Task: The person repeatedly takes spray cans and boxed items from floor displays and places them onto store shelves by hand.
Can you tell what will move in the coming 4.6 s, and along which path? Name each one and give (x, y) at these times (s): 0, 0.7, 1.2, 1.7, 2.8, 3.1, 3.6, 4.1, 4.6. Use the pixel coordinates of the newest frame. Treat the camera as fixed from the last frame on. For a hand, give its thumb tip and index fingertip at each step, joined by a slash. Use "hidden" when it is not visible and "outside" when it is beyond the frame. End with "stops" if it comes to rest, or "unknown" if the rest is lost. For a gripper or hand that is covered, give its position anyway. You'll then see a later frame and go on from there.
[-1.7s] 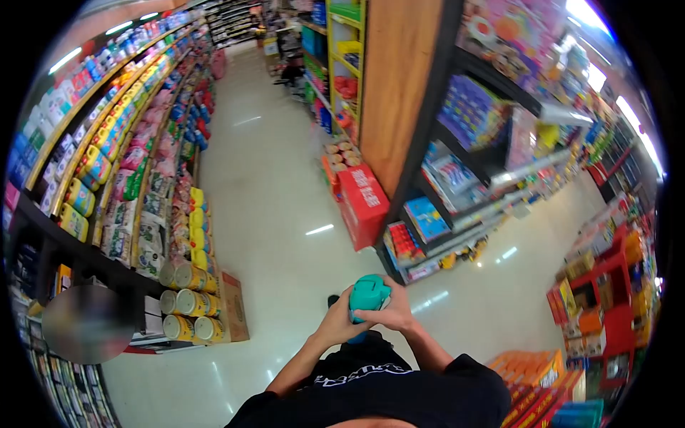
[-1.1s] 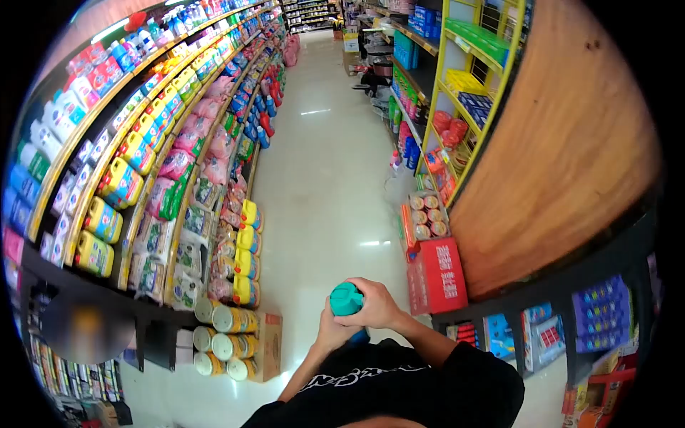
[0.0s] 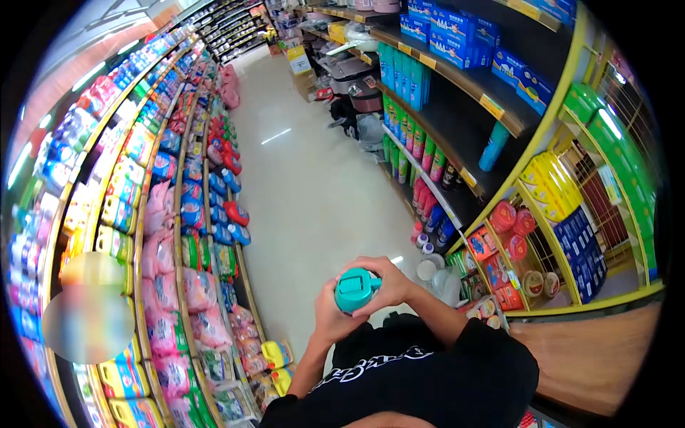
teal and blue spray can: (355, 291) (385, 111) (428, 83) (419, 77) hidden hidden hidden hidden hidden
left hand: (367, 307)/(348, 280) (377, 131)/(377, 107) (420, 98)/(419, 84) (412, 96)/(417, 89) (391, 250)/(406, 252) (407, 311)/(424, 320) outside outside unknown
right hand: (356, 313)/(344, 277) (373, 112)/(390, 98) (419, 82)/(433, 76) (421, 74)/(432, 76) (402, 212)/(422, 242) (436, 290)/(449, 315) outside outside unknown

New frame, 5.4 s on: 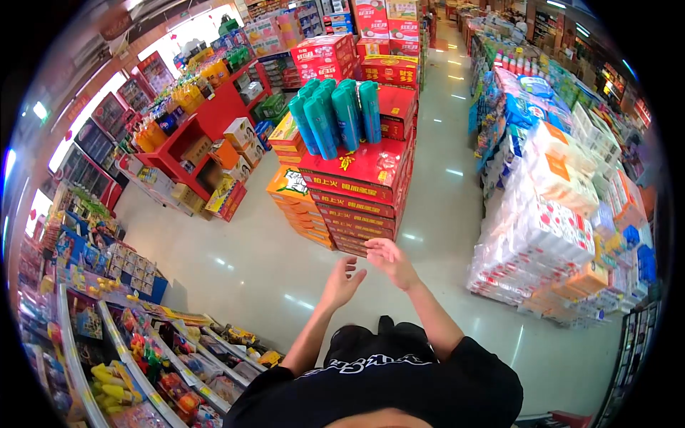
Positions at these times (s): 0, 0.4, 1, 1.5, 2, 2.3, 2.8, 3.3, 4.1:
teal and blue spray can: (322, 131) (322, 131) (323, 129) (353, 145) (378, 305) outside outside hidden hidden
left hand: (365, 273)/(354, 260) (338, 177)/(327, 171) (336, 147)/(314, 139) (370, 167)/(346, 157) (406, 299)/(368, 323) (432, 417)/outside outside unknown
right hand: (370, 257)/(368, 242) (339, 172)/(338, 166) (332, 149)/(338, 138) (370, 151)/(363, 146) (375, 292)/(375, 299) (392, 422)/(402, 414) outside unknown

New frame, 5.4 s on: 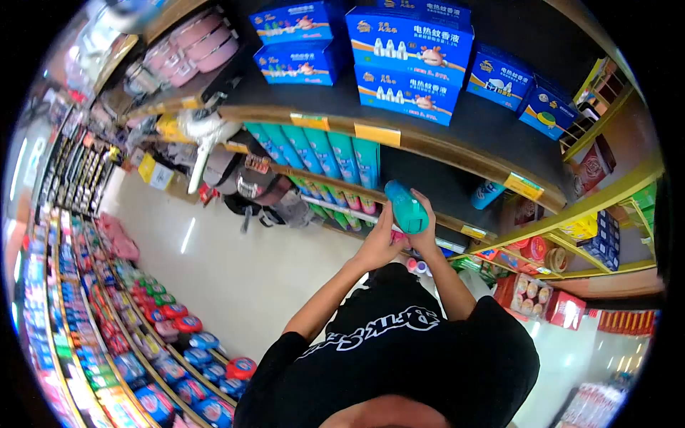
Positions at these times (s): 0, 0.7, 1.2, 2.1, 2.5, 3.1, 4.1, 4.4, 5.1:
teal and blue spray can: (406, 208) (363, 135) (363, 151) hidden hidden hidden hidden hidden hidden
left hand: (406, 241)/(391, 200) (378, 211)/(378, 175) (362, 237)/(373, 208) (483, 352)/(493, 342) (536, 386)/(542, 382) (574, 398)/(575, 394) unknown
right hand: (396, 219)/(414, 192) (382, 169)/(400, 165) (383, 172)/(404, 165) (498, 348)/(504, 344) (548, 385)/(549, 381) (575, 407)/(571, 408) (629, 362)/(626, 362) unknown

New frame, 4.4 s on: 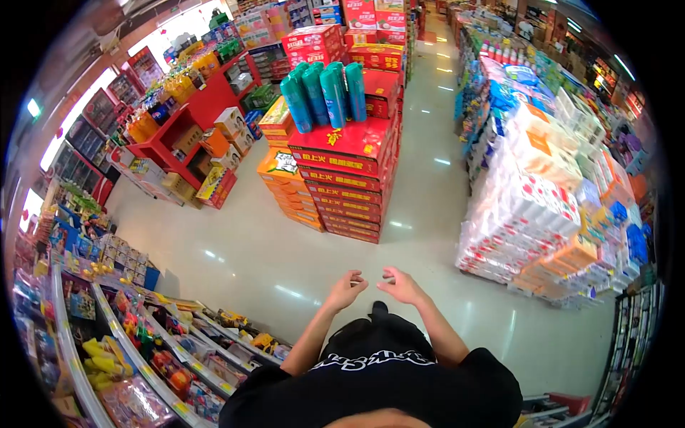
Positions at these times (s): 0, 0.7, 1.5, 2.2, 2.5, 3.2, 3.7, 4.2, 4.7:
teal and blue spray can: (296, 105) (296, 105) (312, 133) (389, 296) (408, 393) outside outside hidden hidden
left hand: (365, 283)/(358, 274) (309, 134)/(294, 132) (338, 136)/(318, 141) (421, 289)/(395, 303) (436, 383)/(412, 391) outside outside unknown
right hand: (377, 286)/(384, 270) (310, 137)/(318, 129) (339, 140)/(327, 137) (409, 276)/(393, 308) (426, 371)/(410, 386) outside outside unknown

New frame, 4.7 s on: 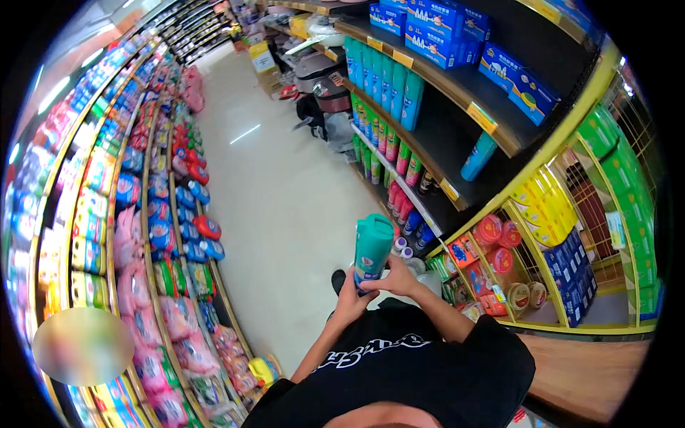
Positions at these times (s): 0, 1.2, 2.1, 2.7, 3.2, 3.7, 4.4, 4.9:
teal and blue spray can: (371, 253) (421, 127) (423, 119) hidden hidden hidden hidden hidden
left hand: (380, 292)/(363, 265) (409, 129)/(417, 113) (390, 151)/(414, 137) (353, 293)/(377, 306) (417, 396)/(427, 394) outside outside unknown
right hand: (365, 286)/(367, 260) (410, 126)/(426, 122) (410, 136)/(422, 140) (379, 304)/(389, 308) (401, 406)/(401, 421) outside outside outside

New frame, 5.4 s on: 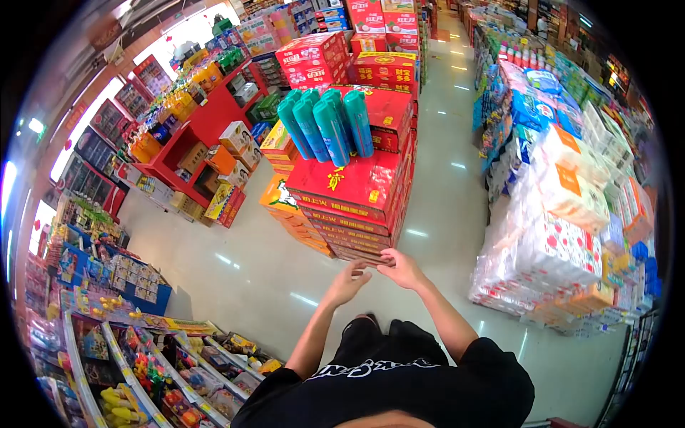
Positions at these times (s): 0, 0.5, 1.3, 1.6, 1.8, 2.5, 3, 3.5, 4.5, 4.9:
teal and blue spray can: (332, 134) (332, 134) (369, 166) (370, 221) (358, 304) outside outside hidden hidden hidden
left hand: (370, 275)/(363, 262) (338, 171)/(325, 154) (380, 192)/(359, 188) (403, 243)/(376, 243) (394, 296)/(368, 303) outside outside outside unknown
right hand: (379, 268)/(383, 253) (344, 166)/(352, 156) (370, 192)/(371, 179) (394, 247)/(381, 227) (391, 312)/(367, 298) outside outside unknown

